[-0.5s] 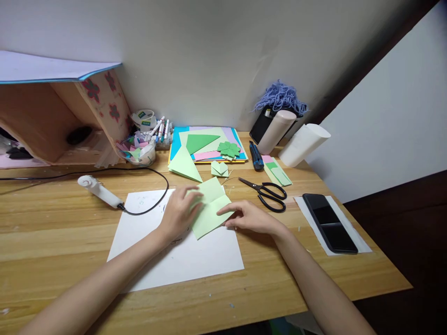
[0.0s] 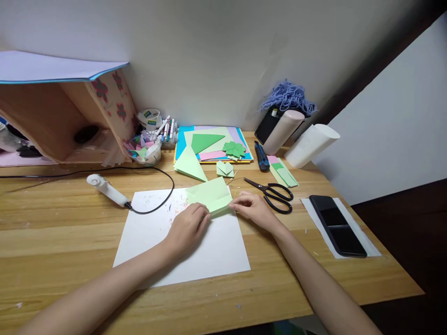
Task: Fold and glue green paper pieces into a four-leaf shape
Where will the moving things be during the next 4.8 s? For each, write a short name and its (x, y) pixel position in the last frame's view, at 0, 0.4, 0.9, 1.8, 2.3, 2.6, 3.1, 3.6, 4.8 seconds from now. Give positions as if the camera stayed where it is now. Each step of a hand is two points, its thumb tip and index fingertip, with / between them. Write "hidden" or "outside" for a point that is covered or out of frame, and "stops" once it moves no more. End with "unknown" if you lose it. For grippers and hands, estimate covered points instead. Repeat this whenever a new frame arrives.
light green paper square: (209, 198) (209, 198) (209, 199) (209, 196) (210, 197) (209, 202) (222, 216) (217, 205) (216, 210)
left hand: (207, 217)/(208, 219) (204, 210)/(200, 212) (205, 209)/(200, 211) (206, 219)/(221, 210) (209, 217)/(217, 201) (207, 223)/(216, 222) (215, 255)/(226, 223) (207, 214)/(209, 213) (206, 211)/(203, 208)
right hand: (231, 206)/(230, 208) (226, 200)/(233, 203) (225, 199)/(233, 203) (227, 197)/(232, 200) (229, 199)/(230, 195) (240, 207)/(231, 210) (243, 208)/(239, 218) (235, 212)/(234, 215) (233, 205)/(241, 207)

